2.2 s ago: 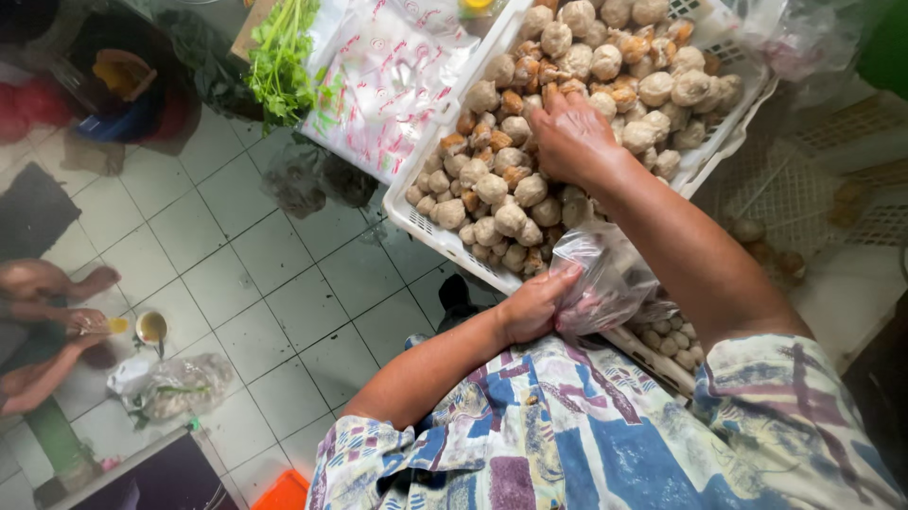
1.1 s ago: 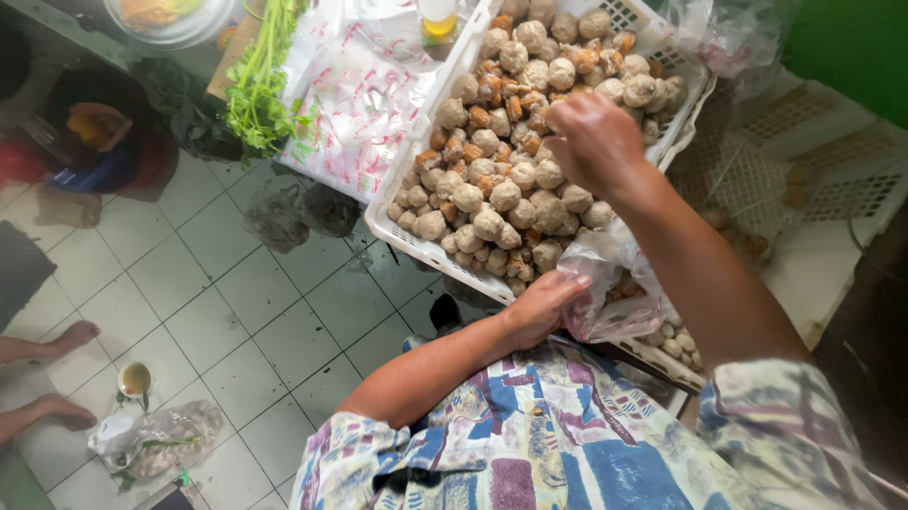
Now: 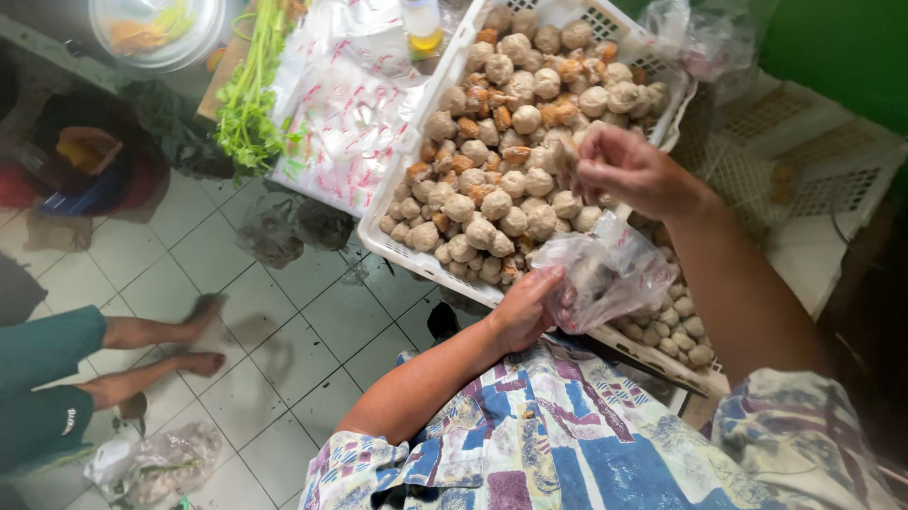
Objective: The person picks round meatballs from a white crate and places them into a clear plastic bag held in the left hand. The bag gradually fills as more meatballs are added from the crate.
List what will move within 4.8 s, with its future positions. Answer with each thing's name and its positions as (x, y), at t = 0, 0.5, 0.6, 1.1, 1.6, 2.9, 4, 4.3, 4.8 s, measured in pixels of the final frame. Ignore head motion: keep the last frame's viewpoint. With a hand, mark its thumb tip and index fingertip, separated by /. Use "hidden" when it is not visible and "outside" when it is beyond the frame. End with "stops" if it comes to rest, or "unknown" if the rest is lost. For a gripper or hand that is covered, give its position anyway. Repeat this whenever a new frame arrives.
clear plastic bag: (603, 278) (604, 285) (614, 291) (605, 290) (616, 289) (690, 299) (507, 293) (545, 284) (542, 281)
pair of orange-brown fried meatballs: (565, 159) (617, 287) (634, 291) (620, 294) hidden hidden hidden hidden hidden
left hand: (559, 268)/(567, 281) (565, 270)/(586, 284) (567, 274)/(587, 290) (571, 287)/(594, 297) (610, 312)/(613, 312) (613, 282)/(646, 256) (439, 273)/(457, 270) (453, 259)/(473, 264) (453, 244)/(468, 253)
right hand: (585, 174)/(588, 169) (618, 306)/(624, 283) (627, 309)/(627, 284) (623, 310)/(614, 290) (571, 146)/(572, 126) (696, 358)/(762, 269) (571, 292)/(570, 270) (603, 124)/(609, 106) (577, 98)/(580, 65)

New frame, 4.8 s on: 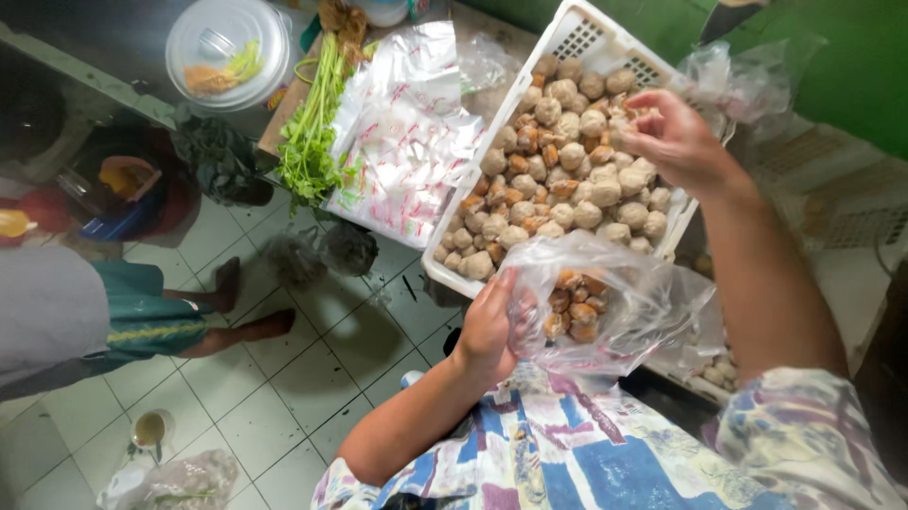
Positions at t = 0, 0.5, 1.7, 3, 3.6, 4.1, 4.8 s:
left hand: (507, 273)/(522, 282) (504, 279)/(520, 300) (507, 283)/(520, 296) (525, 297)/(544, 302) (521, 301)/(539, 305) (535, 294)/(550, 309) (514, 293)/(532, 300)
right hand: (622, 137)/(624, 108) (558, 176)/(548, 154) (622, 279)/(600, 247) (563, 205)/(553, 189) (513, 200)/(491, 196) (520, 206)/(496, 191) (552, 205)/(551, 203)

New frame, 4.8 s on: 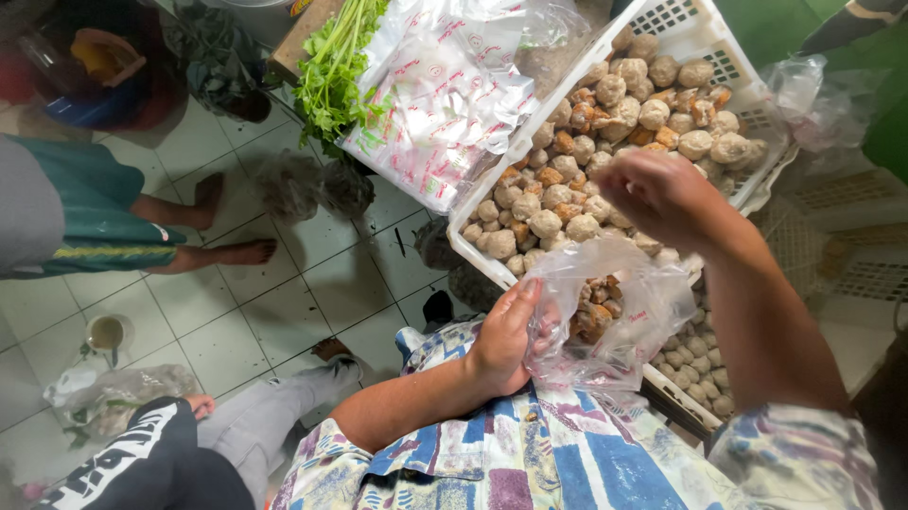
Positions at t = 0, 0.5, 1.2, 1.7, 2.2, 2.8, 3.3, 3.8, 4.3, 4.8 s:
clear plastic bag: (603, 315) (604, 313) (603, 305) (584, 317) (596, 316) (588, 311) (591, 304) (592, 310) (588, 307) (580, 312)
left hand: (533, 280)/(550, 291) (542, 280)/(558, 284) (540, 263)/(552, 277) (512, 280)/(533, 296) (526, 274)/(546, 285) (517, 267)/(535, 282) (508, 252)/(528, 262) (519, 249)/(534, 273) (508, 247)/(523, 260) (513, 269)/(528, 286)
right hand: (594, 195)/(593, 193) (574, 193)/(548, 189) (659, 294)/(646, 272) (571, 137)/(578, 91) (673, 135)/(687, 105) (594, 124)/(580, 122) (612, 142)/(611, 123) (596, 126)/(582, 112) (620, 122)/(632, 115) (562, 156)/(573, 138)

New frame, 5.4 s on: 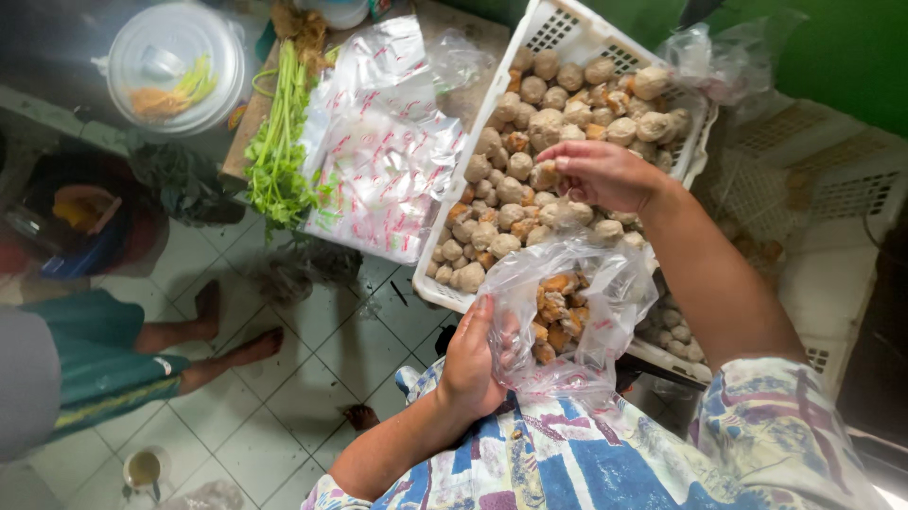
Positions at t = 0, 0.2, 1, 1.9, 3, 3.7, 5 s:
orange-brown fried meatball: (546, 173) (591, 259) hidden hidden hidden hidden hidden
left hand: (485, 295)/(507, 305) (486, 292)/(509, 299) (478, 299)/(502, 307) (479, 298)/(502, 304) (476, 301)/(499, 309) (470, 305)/(496, 304) (496, 356)/(528, 358)
right hand: (564, 155)/(542, 157) (613, 278)/(585, 257) (608, 122)/(601, 125) (579, 167)/(583, 141) (605, 124)/(597, 104) (603, 105)/(584, 97) (602, 255)/(582, 236)

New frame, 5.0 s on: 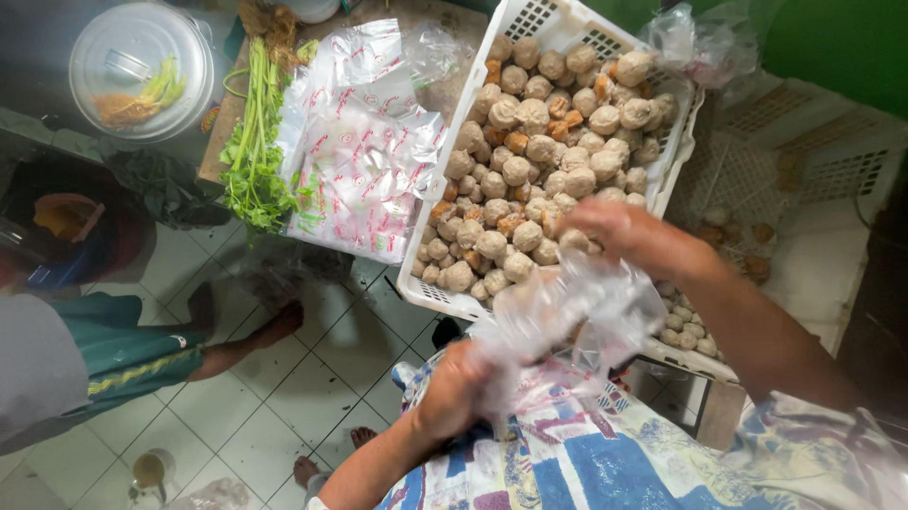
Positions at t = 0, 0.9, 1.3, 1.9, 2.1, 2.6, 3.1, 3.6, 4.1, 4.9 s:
clear plastic bag: (565, 326) (542, 321) (546, 319) (552, 318) (548, 319) (549, 320) (549, 320) (551, 320) (545, 319) (553, 320)
orange-brown fried meatball: hidden hidden hidden (600, 134) (550, 274) hidden hidden hidden hidden hidden
left hand: (484, 359)/(516, 359) (464, 292)/(488, 304) (449, 305)/(476, 312) (452, 297)/(479, 304) (455, 292)/(485, 300) (448, 300)/(474, 311) (452, 290)/(477, 300) (444, 304)/(473, 310) stops
right hand: (590, 247)/(570, 229) (574, 305)/(569, 282) (571, 139)/(555, 120) (581, 160)/(572, 153) (572, 253)/(557, 234) (565, 132)/(557, 121) (578, 268)/(557, 250) (560, 142)/(564, 142) (577, 128)/(567, 118) (572, 107)/(572, 92)

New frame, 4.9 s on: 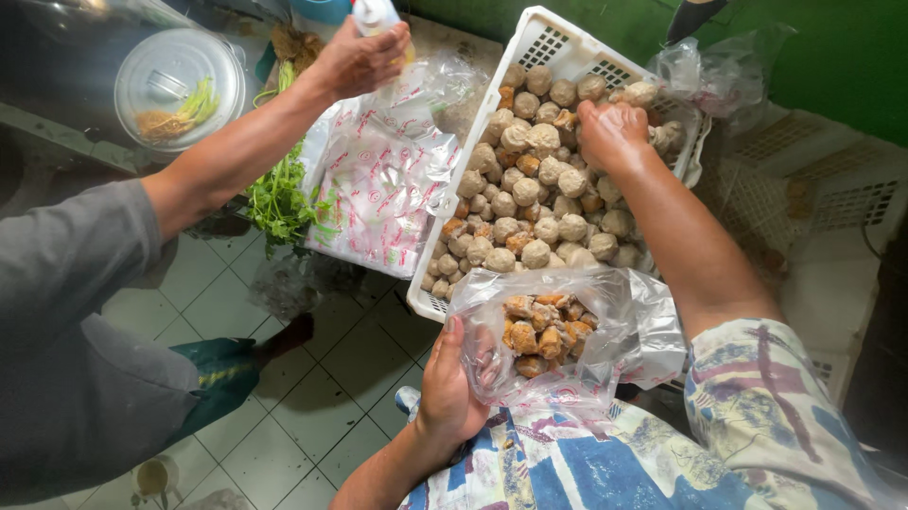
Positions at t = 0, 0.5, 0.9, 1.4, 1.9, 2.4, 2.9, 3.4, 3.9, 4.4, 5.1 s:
clear plastic bag: (559, 337) (552, 331) (561, 334) (556, 332) (552, 332) (555, 331) (540, 336) (537, 330) (539, 334) (529, 330) (539, 333)
orange-brown fried meatball: hidden hidden hidden (620, 103) (626, 126) hidden hidden hidden hidden hidden hidden
left hand: (451, 318)/(479, 322) (461, 303)/(487, 311) (449, 314)/(476, 321) (443, 316)/(472, 325) (446, 308)/(474, 315) (448, 316)/(473, 317) (439, 319)/(466, 328) (436, 308)/(464, 304) (428, 326)/(461, 330) (430, 323)/(461, 328) (443, 326)/(473, 331)
right hand: (582, 132)/(583, 117) (568, 306)/(544, 270) (614, 119)/(621, 89) (622, 102)/(627, 84) (620, 138)/(613, 120) (511, 105)/(504, 80) (493, 120)/(499, 93) (572, 180)/(574, 175) (585, 135)/(622, 103) (518, 116)/(511, 102) (610, 115)/(629, 94)

